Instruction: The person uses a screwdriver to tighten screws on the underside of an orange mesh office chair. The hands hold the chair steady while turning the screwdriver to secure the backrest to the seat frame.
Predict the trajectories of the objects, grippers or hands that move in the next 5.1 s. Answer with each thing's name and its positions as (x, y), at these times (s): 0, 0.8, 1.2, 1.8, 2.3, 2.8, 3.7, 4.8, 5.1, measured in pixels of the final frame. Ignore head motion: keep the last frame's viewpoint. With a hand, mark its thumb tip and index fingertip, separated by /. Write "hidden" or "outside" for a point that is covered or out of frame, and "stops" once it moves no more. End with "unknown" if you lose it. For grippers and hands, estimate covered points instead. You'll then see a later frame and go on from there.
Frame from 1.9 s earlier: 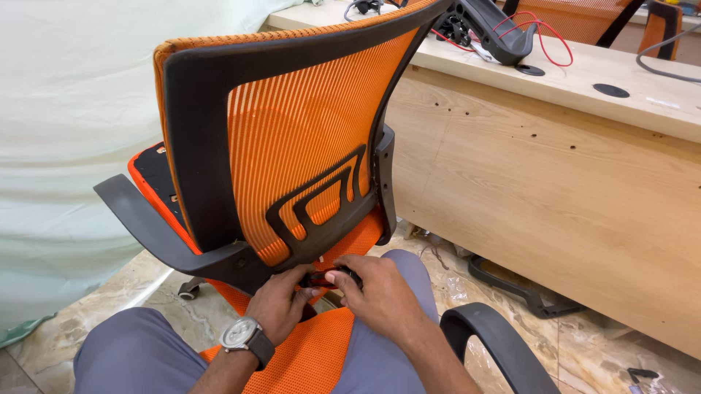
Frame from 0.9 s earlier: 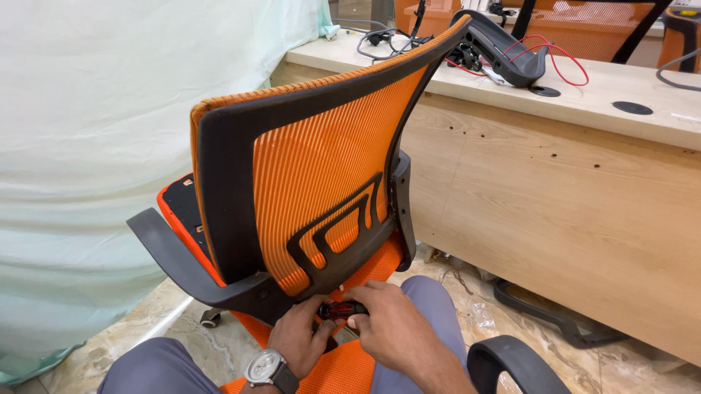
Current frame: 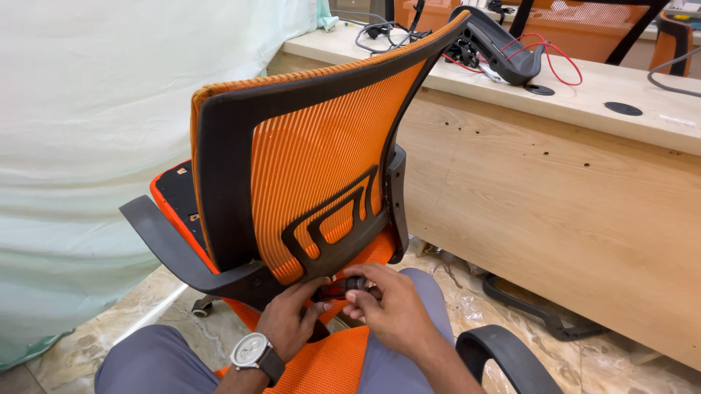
red and black screwdriver: (340, 288) (336, 289) (336, 286) (332, 270) (340, 292) (340, 291) (337, 291) (335, 279) (341, 283)
left hand: (329, 303)/(326, 277) (319, 301)/(316, 280) (325, 299)/(320, 279) (316, 291)/(314, 269) (326, 307)/(324, 282) (325, 305)/(318, 279) (322, 304)/(318, 285) (320, 294)/(319, 277) (329, 301)/(322, 277)
right hand: (350, 291)/(342, 275) (336, 305)/(335, 272) (352, 288)/(362, 291) (339, 266)/(332, 252) (344, 309)/(348, 282) (347, 300)/(352, 287) (349, 303)/(345, 280) (347, 287)/(356, 285) (343, 295)/(346, 277)

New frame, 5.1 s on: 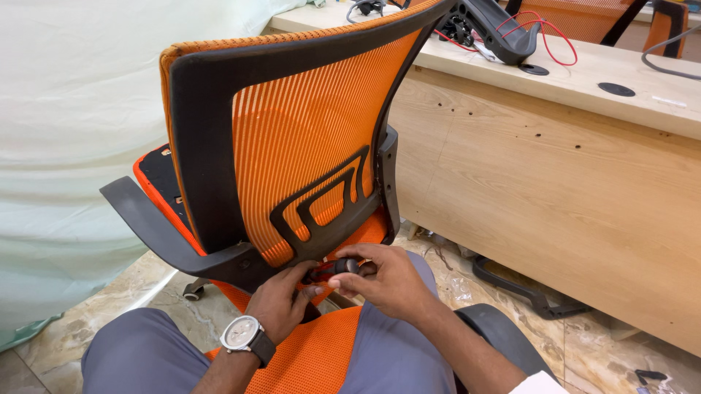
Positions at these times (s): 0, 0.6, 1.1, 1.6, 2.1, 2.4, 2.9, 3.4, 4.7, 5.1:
red and black screwdriver: (332, 269) (335, 280) (336, 283) (335, 280) (337, 269) (334, 267) stops
left hand: (320, 288)/(313, 264) (317, 291)/(318, 270) (321, 294)/(320, 275) (319, 290)/(319, 270) (320, 284)/(317, 268) (322, 279)/(317, 253) (320, 277)/(314, 259) (320, 279)/(314, 259) (314, 275)/(307, 259) (314, 279)/(311, 263)
right hand: (334, 282)/(338, 263) (338, 293)/(351, 286) (340, 296)/(350, 289) (344, 302)/(368, 286) (352, 276)/(358, 261) (353, 269)/(355, 259) (349, 257)/(350, 251) (342, 265)/(344, 254) (354, 267)/(343, 236) (339, 272)/(348, 250)

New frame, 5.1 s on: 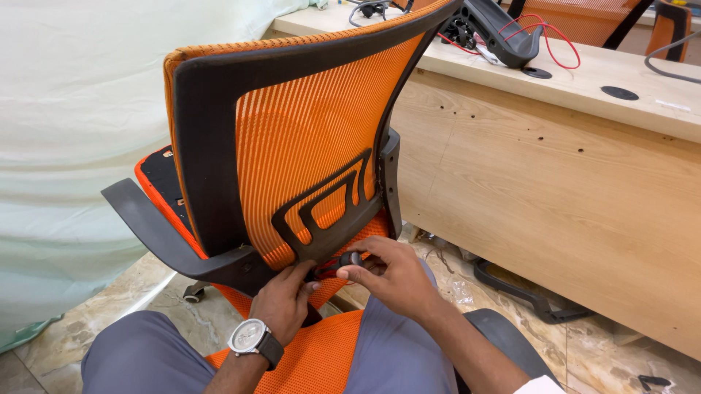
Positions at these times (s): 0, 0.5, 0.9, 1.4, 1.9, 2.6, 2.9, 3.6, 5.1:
right hand: (341, 275)/(350, 252) (345, 270)/(347, 252) (347, 270)/(345, 252) (346, 264)/(347, 254) (345, 273)/(342, 255) (352, 272)/(340, 254) (350, 274)/(351, 254) (356, 265)/(342, 248) (347, 274)/(337, 252)

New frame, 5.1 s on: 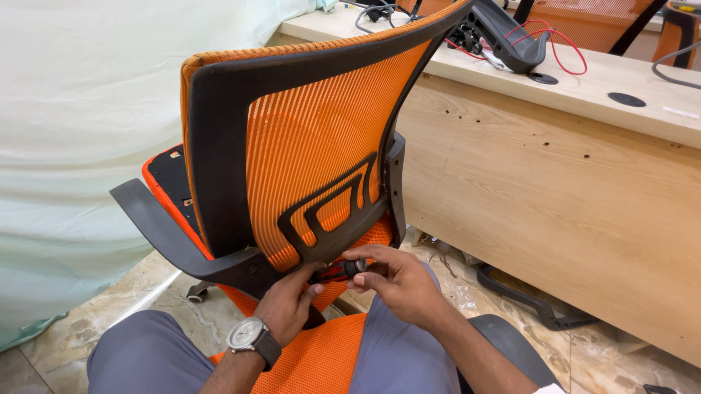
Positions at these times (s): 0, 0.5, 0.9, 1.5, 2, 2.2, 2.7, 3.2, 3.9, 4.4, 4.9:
right hand: (352, 275)/(342, 254) (355, 273)/(347, 250) (353, 278)/(347, 253) (354, 270)/(351, 252) (351, 273)/(345, 252) (349, 277)/(353, 261) (342, 270)/(345, 258) (334, 295)/(347, 274) (350, 285)/(356, 258) (350, 282)/(350, 259) (353, 281)/(350, 253)

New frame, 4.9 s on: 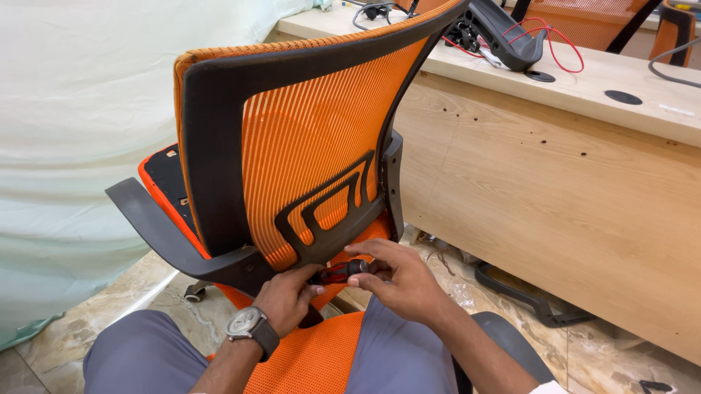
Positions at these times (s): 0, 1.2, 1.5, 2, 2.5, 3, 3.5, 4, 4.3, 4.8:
right hand: (352, 281)/(348, 253) (349, 273)/(342, 256) (343, 282)/(353, 262) (346, 274)/(351, 267) (347, 280)/(357, 273) (347, 281)/(349, 263) (344, 291)/(356, 276) (346, 297)/(355, 273) (348, 280)/(343, 263) (351, 275)/(339, 262)

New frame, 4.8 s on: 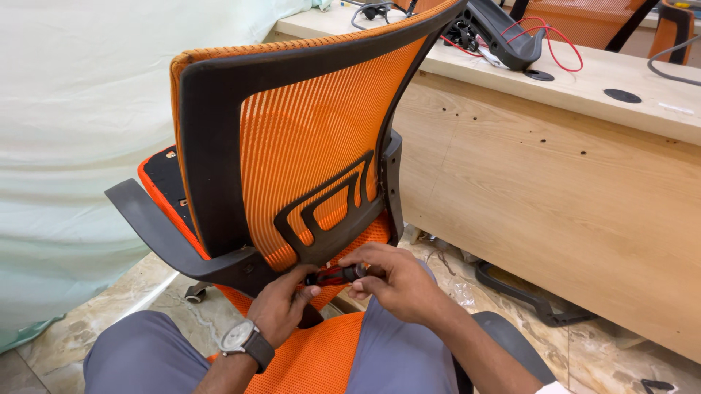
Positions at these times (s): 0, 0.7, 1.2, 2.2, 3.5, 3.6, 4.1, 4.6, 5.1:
left hand: (318, 287)/(314, 272) (321, 294)/(306, 269) (328, 299)/(315, 260) (326, 294)/(314, 271) (326, 290)/(319, 274) (327, 292)/(320, 269) (322, 287)/(315, 270) (317, 291)/(313, 275) (315, 289)/(314, 275)
right hand: (349, 275)/(336, 262) (337, 285)/(351, 277) (343, 276)/(347, 260) (332, 292)/(356, 285) (350, 295)/(335, 275) (338, 297)/(340, 268) (343, 294)/(336, 267) (337, 295)/(334, 268) (340, 291)/(337, 264)

